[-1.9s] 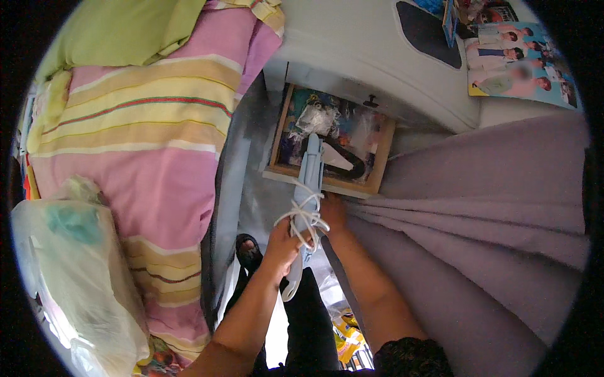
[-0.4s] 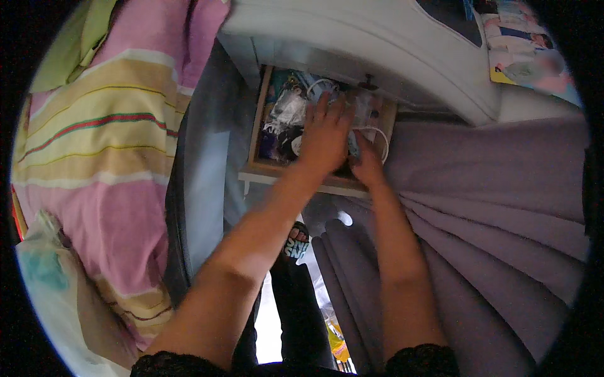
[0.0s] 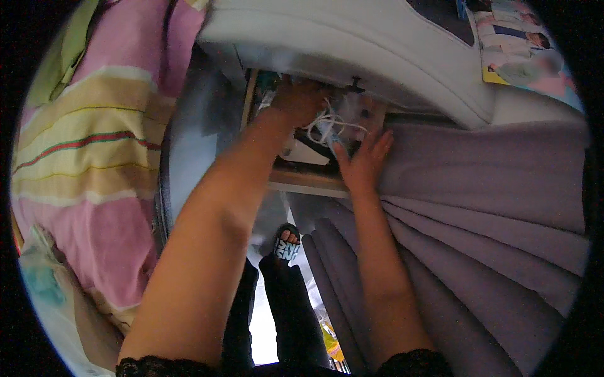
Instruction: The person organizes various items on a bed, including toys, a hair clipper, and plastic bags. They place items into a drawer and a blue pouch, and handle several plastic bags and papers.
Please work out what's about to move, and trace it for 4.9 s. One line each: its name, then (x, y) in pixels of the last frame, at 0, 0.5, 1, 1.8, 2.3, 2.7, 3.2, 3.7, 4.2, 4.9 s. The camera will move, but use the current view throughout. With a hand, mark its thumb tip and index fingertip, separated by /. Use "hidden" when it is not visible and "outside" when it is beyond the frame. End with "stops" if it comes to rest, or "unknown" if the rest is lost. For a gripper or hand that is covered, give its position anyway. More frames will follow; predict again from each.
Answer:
light blue hair straightener with white cord: (327, 124) (311, 107) hidden hidden hidden hidden hidden hidden hidden hidden
wooden nightstand drawer: (311, 141) (311, 141) (297, 96) (285, 131) (285, 131) hidden hidden hidden hidden hidden
clear bag of orange and colorful toys: (153, 362) (153, 362) (153, 362) (153, 362) (148, 368) outside outside outside outside outside
left hand: (318, 104)/(325, 88) (274, 196)/(259, 183) (294, 127)/(281, 110) outside outside outside outside outside outside outside
right hand: (342, 144)/(376, 128) (319, 132)/(349, 102) (316, 171)/(325, 152) (172, 376)/(165, 359) outside unknown

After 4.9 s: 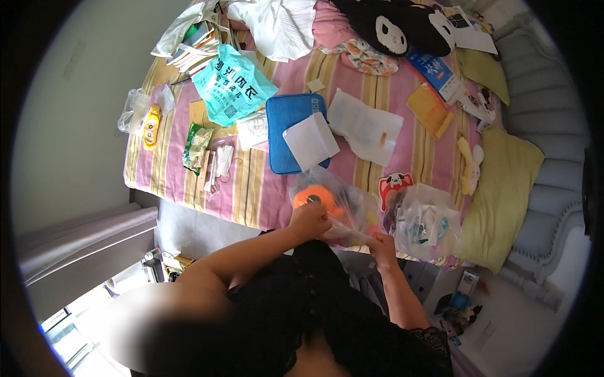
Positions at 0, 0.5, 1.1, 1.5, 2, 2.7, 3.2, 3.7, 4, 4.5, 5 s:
clear bag of orange and colorful toys: (330, 205) (351, 209) stops
white plastic bag with blue print: (365, 127) (367, 127) (292, 158) (184, 195) (168, 178) (160, 173) (168, 176) (173, 166) (147, 167) (162, 185) (157, 183)
white and pink soft packet: (252, 130) (252, 130) (252, 130) (252, 130) (252, 130) (252, 130) (275, 134) (172, 168) (160, 173) (145, 179) (142, 177)
left hand: (330, 224)/(325, 221) (297, 203)/(292, 204) (263, 179)/(264, 173) (172, 189)/(179, 190) (159, 192)/(159, 188) (145, 179)/(150, 178) (145, 177)/(146, 172) (145, 169)/(153, 167) (155, 181)/(164, 178) (138, 179)/(144, 174) (138, 181)/(143, 180)
right hand: (367, 240)/(369, 245) (389, 151)/(396, 156) (254, 210)/(261, 206) (226, 207)/(228, 213) (198, 173)/(200, 163) (159, 200)/(160, 196) (276, 133)/(280, 137) (175, 172)/(178, 163) (174, 191)/(172, 181) (150, 203)/(153, 195) (204, 146)/(218, 146)

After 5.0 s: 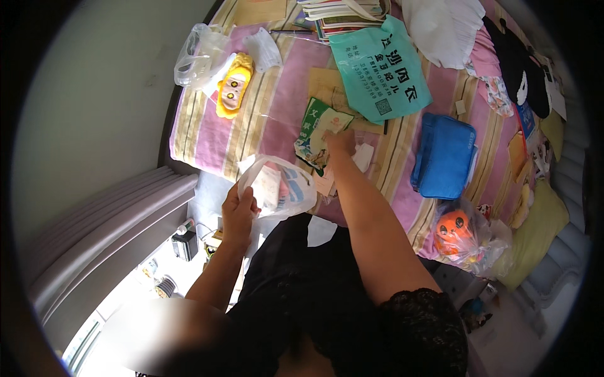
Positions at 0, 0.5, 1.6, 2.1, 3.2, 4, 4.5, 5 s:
white plastic bag with blue print: (277, 187) (291, 172) (249, 177) (252, 186) (250, 201) (279, 193) (276, 176) (273, 169)
white and pink soft packet: (268, 187) (292, 175) hidden hidden hidden hidden hidden hidden
green and cream packet: (322, 134) (378, 144) (275, 198) (328, 151) (261, 188) (279, 190) (278, 173) (276, 167)
flat peach box: (325, 182) (325, 182) (325, 182) (325, 182) (325, 182) (325, 182) (341, 171) (313, 143)
left hand: (249, 186)/(253, 183) (263, 166)/(279, 171) (234, 166)/(243, 151) (222, 175)/(228, 164) (227, 182)/(239, 188) (245, 174)/(253, 163) (247, 170)/(257, 172) (244, 168)/(255, 164)
right hand: (326, 131)/(342, 135) (399, 168)/(403, 144) (289, 212)/(283, 196) (339, 177)/(339, 164) (261, 217)/(266, 187) (329, 170)/(338, 167) (342, 174)/(347, 177) (316, 141)/(324, 139)

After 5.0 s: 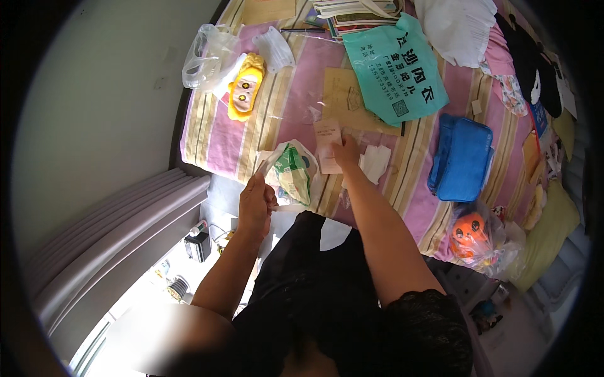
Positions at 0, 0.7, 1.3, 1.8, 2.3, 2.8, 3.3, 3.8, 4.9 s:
white plastic bag with blue print: (290, 175) (291, 167) (294, 190) (298, 192) (308, 188) (306, 189) (303, 188) (362, 201) (448, 224)
green and cream packet: (293, 172) (297, 179) (301, 185) (306, 188) (318, 184) (314, 185) (311, 185) (373, 200) (461, 226)
flat peach box: (328, 145) (312, 225) (283, 199) (288, 202) (299, 198) (296, 199) (292, 199) (351, 217) (449, 237)
peach cosmetic tube: (339, 147) (339, 147) (336, 145) (368, 159) (411, 175) stops
thin beige cord: hidden (394, 180) (394, 180) (394, 180) (388, 181) (383, 182) (422, 233) (518, 320) (515, 258)
left hand: (259, 174)/(270, 170) (303, 195)/(304, 177) (265, 188)/(272, 179) (264, 189)/(274, 188) (274, 186)/(283, 182) (272, 188)/(280, 189) (270, 185)/(278, 186) (335, 184)/(340, 186) (442, 217)/(447, 211)
right hand: (332, 143)/(340, 141) (301, 199)/(308, 198) (339, 155)/(342, 151) (361, 171)/(366, 174) (373, 162)/(390, 157) (370, 182)/(376, 179) (418, 224)/(422, 219) (538, 344)/(542, 338) (517, 245)/(515, 245)

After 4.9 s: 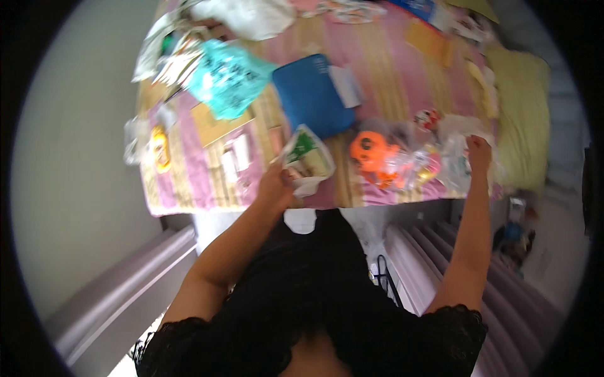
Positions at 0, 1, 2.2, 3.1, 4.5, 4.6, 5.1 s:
wooden nightstand drawer: hidden hidden (462, 208) (462, 208) (448, 207) (448, 214) (442, 214)
white plastic bag with blue print: (307, 160) (297, 152) stops
green and cream packet: (308, 154) hidden (308, 133) stops
small picture charm in clear sleeve: (245, 186) (249, 185) (433, 240) (506, 225) (446, 209) (442, 213) (451, 232)
left hand: (280, 158)/(291, 150) (256, 186)/(245, 187) (421, 221)/(423, 222) (501, 214)/(497, 216) (453, 203)/(449, 203) stops
right hand: (468, 138)/(468, 139) (318, 174)/(328, 158) (437, 232)/(433, 225) (495, 223)/(491, 219) (442, 210)/(441, 211) (438, 215)/(438, 216) (445, 233)/(445, 232)

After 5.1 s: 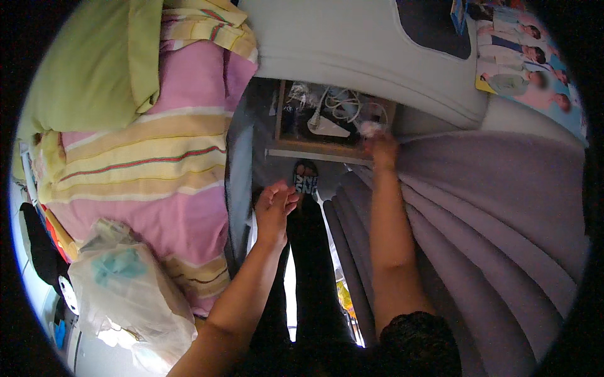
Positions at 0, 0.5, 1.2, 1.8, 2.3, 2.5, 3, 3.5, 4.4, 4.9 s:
wooden nightstand drawer: (332, 123) (332, 123) (332, 125) (341, 94) (349, 100) (349, 100) hidden hidden hidden hidden
left hand: (283, 186)/(284, 183) (288, 194)/(290, 193) (297, 156)/(296, 154) (298, 74)/(306, 71) (281, 290)/(287, 275) (230, 340)/(234, 328) outside/(216, 369) outside (222, 360)/(225, 361) outside
right hand: (373, 132)/(371, 130) (381, 119)/(379, 119) (354, 157)/(350, 161) (421, 130)/(417, 131) (392, 192)/(395, 193) (371, 197)/(376, 193) (271, 276)/(294, 240) (215, 376)/(202, 366) outside outside/(218, 374)

